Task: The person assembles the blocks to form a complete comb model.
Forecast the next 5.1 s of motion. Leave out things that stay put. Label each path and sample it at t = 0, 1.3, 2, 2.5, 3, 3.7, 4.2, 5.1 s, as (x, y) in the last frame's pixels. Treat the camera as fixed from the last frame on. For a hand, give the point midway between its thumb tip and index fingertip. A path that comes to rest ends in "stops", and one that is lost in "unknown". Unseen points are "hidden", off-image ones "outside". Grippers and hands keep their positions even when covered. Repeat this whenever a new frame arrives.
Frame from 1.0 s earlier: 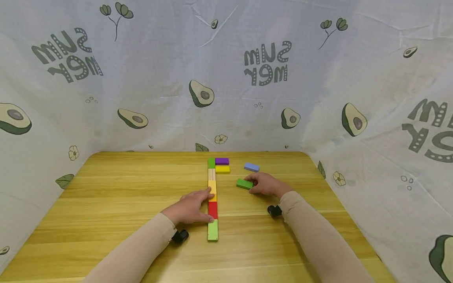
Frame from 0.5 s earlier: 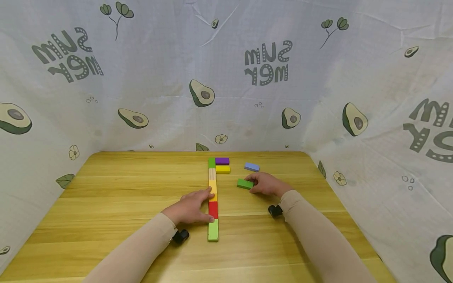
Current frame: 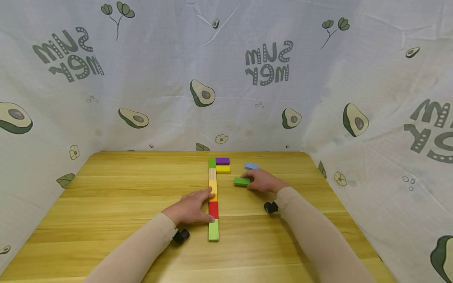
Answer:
green rectangular block: (242, 182) (226, 179) stops
right hand: (252, 184) (236, 181) (235, 182) (236, 182) (235, 181) (235, 181) (236, 181) (264, 163)

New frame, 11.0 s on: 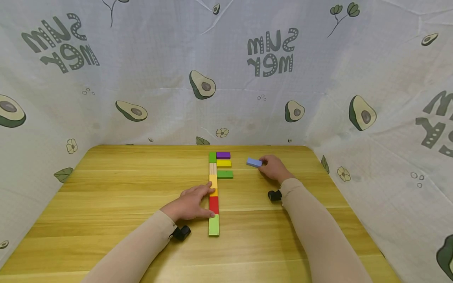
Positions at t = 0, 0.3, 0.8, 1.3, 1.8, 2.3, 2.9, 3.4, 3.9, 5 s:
light blue rectangular block: (254, 163) (254, 163) (254, 162) (254, 162) (254, 163) (254, 162) (254, 162) (253, 159) (239, 168) (226, 187)
right hand: (268, 165) (268, 165) (268, 165) (268, 165) (268, 165) (267, 165) (268, 164) (267, 162) (253, 171) (240, 190)

